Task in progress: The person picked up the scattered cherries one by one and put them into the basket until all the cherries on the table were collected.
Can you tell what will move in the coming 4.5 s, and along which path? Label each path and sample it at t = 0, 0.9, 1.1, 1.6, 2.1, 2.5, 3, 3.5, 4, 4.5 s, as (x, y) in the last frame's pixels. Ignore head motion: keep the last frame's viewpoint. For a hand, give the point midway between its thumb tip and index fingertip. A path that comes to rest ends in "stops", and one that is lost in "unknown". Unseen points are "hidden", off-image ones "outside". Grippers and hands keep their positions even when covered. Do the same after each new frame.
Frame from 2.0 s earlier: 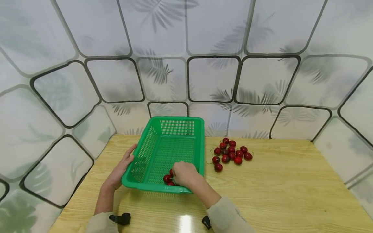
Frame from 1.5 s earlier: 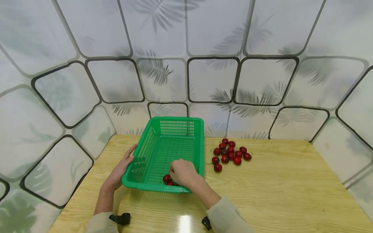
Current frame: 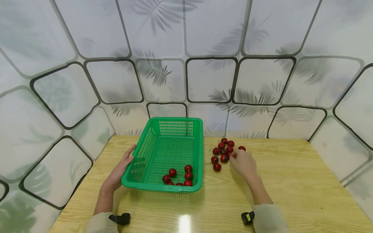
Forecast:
bright red cherry: (214, 160) hidden hidden hidden hidden hidden (217, 152) (192, 147) (170, 160) (163, 165)
right hand: (231, 158) (208, 164) (208, 162) (208, 164) (211, 163) (215, 155) (220, 146) (205, 149) (184, 163) (175, 169)

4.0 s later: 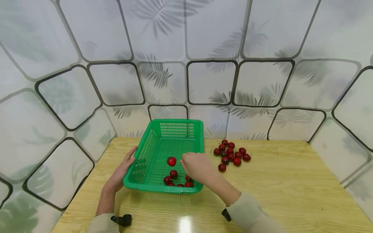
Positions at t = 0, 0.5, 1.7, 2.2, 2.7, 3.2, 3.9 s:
bright red cherry: (171, 161) (164, 166) (167, 176) stops
right hand: (185, 164) (176, 170) (172, 181) (175, 179) (175, 177) (170, 167) (196, 148)

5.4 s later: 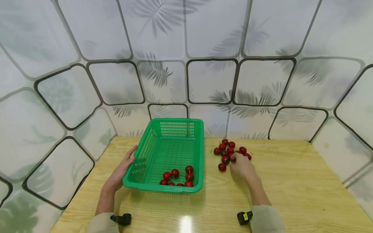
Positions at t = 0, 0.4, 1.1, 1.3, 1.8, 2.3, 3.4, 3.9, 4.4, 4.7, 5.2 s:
dark red cherry: (222, 167) (222, 167) (217, 159) (216, 156) (212, 150) (208, 149) (175, 162) (170, 165) stops
right hand: (232, 162) (227, 159) (219, 163) (218, 160) (212, 145) (208, 138) (180, 156) (172, 162) (172, 167) (176, 168) (180, 169)

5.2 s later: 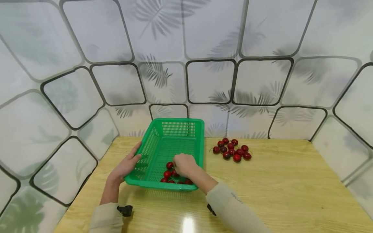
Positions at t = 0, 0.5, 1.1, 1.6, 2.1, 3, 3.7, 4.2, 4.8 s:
bright red cherry: (237, 158) (237, 158) (237, 158) (237, 158) (237, 158) (237, 158) (235, 158) (234, 154) (221, 143)
right hand: (180, 167) (179, 167) (176, 150) (221, 140) (236, 144) (236, 154) (234, 153) (235, 150) (226, 141)

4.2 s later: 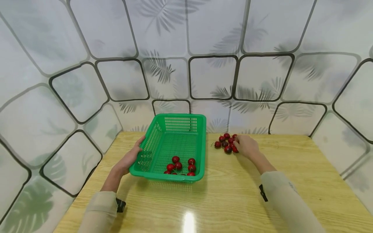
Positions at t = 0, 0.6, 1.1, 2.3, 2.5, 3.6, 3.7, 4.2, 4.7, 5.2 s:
bright red cherry: (235, 148) (222, 137) (209, 133) (185, 147) (180, 149) (186, 159) stops
right hand: (236, 145) (228, 136) (216, 133) (189, 146) (186, 148) (191, 154) (190, 154) (190, 153) (188, 152) (185, 147)

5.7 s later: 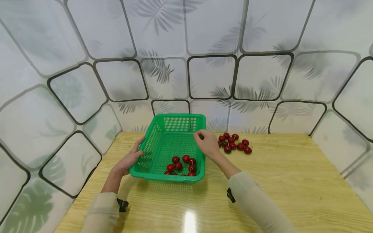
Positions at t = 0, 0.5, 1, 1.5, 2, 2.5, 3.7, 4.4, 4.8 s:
dark red cherry: (248, 150) (248, 150) (248, 150) (248, 150) hidden hidden (252, 145) (242, 143) hidden
right hand: (194, 136) (224, 134) (249, 137) (246, 141) (247, 143) (250, 151) (255, 136) (242, 133) (232, 131)

